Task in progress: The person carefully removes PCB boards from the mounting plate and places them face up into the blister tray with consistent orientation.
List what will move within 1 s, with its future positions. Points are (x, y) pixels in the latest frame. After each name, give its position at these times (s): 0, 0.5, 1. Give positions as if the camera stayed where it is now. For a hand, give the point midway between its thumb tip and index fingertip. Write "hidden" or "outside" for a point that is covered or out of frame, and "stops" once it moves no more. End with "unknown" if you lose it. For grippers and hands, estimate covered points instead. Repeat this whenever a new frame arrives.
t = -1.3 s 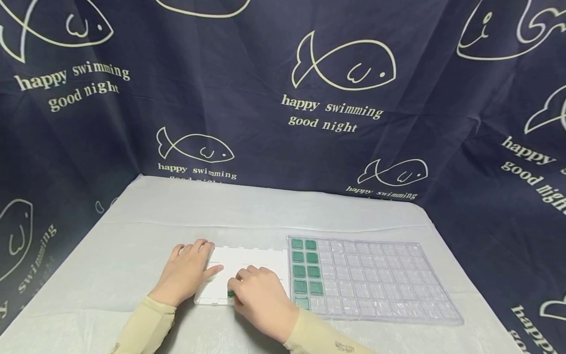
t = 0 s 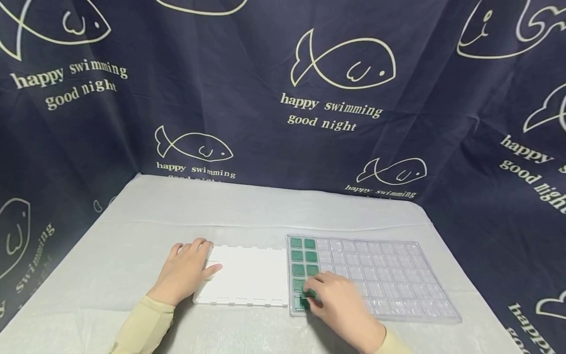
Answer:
small green PCB board: (309, 295) (319, 304) hidden
right hand: (312, 299) (322, 309) unknown

